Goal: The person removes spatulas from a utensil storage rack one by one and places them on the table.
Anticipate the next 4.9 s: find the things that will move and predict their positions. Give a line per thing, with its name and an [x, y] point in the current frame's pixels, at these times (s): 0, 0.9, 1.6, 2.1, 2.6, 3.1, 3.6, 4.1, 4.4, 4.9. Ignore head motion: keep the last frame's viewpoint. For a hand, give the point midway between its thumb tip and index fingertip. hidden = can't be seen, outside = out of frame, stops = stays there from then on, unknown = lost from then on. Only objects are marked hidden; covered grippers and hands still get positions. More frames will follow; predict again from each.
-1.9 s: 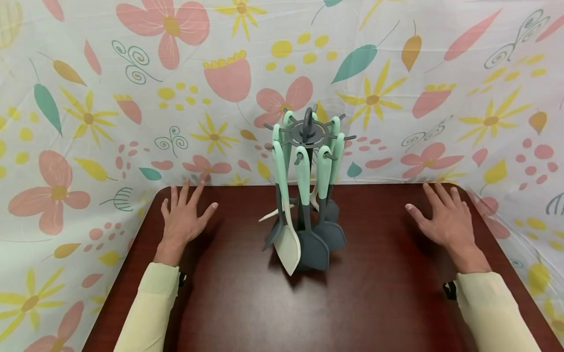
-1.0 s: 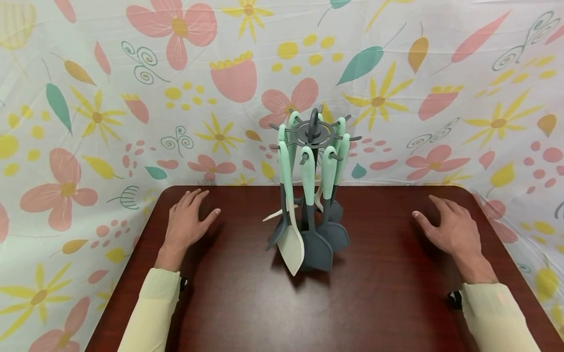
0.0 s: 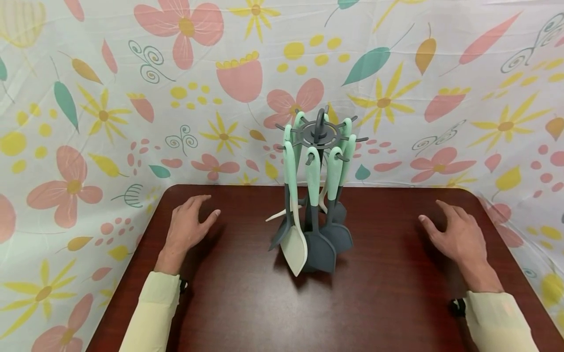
left hand: [223, 204] [238, 204] [258, 209] [279, 208] [297, 207] [298, 202] [299, 204] [304, 206] stops
right hand: [440, 208] [430, 197] [404, 201] [381, 206] [352, 206] [342, 207] stops

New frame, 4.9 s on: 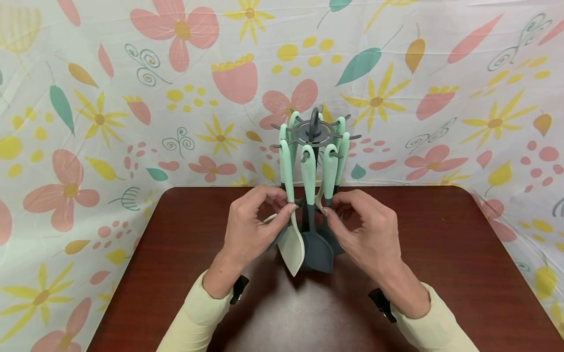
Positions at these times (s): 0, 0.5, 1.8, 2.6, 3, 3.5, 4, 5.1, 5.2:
dark gray spatula with mint handle: [327, 203] [330, 204] [335, 209] [344, 210] [351, 212] [356, 213] [361, 217] [370, 232] [373, 235]
right hand: [337, 206] [339, 206] [343, 209] [354, 213] [359, 213] [365, 216] [369, 218] [380, 225] [381, 228]

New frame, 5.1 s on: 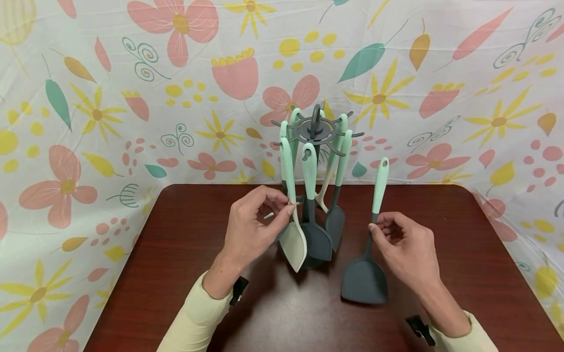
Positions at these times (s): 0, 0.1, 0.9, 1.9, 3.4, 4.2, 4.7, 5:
dark gray spatula with mint handle: [371, 231] [372, 233] [369, 248] [367, 261] [366, 268] [361, 276] stops
right hand: [381, 225] [382, 227] [384, 239] [379, 248] [377, 254] [378, 252] [375, 239] [372, 235]

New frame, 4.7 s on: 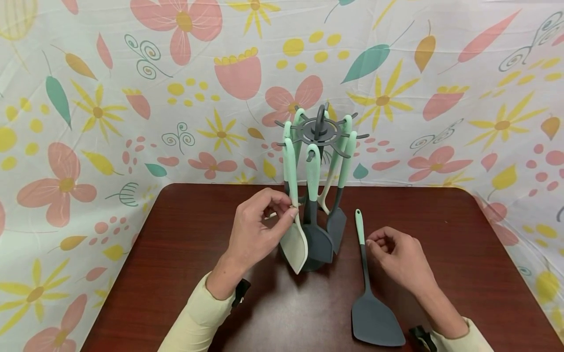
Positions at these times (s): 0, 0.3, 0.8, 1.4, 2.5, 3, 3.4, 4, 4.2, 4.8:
right hand: [377, 241] [374, 237] [364, 233] [350, 228] [330, 219] [326, 220] stops

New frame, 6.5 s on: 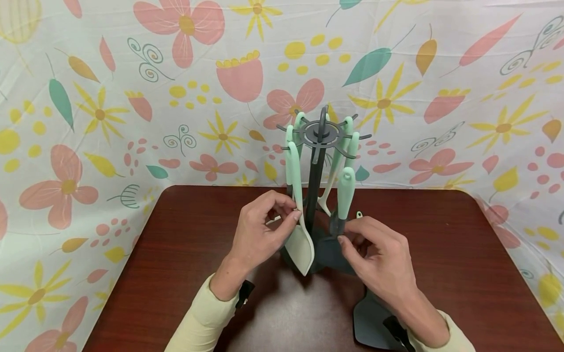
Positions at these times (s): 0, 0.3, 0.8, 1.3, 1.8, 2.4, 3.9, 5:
wide dark gray spatula with mint handle: [341, 224] [350, 226] [365, 230] [381, 235] [389, 242] [393, 250] [383, 270] [376, 276]
right hand: [350, 235] [358, 238] [373, 243] [389, 245] [397, 251] [402, 256] [391, 270] [386, 277]

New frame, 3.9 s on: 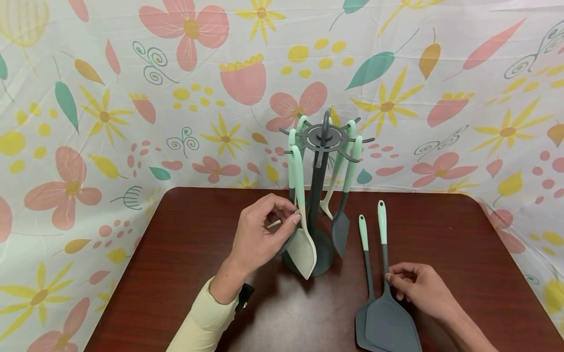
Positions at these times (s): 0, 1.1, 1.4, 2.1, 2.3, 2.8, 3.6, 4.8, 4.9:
right hand: [394, 274] [389, 281] [388, 282] [389, 283] [391, 279] [390, 256] [383, 229] [362, 201] [359, 200]

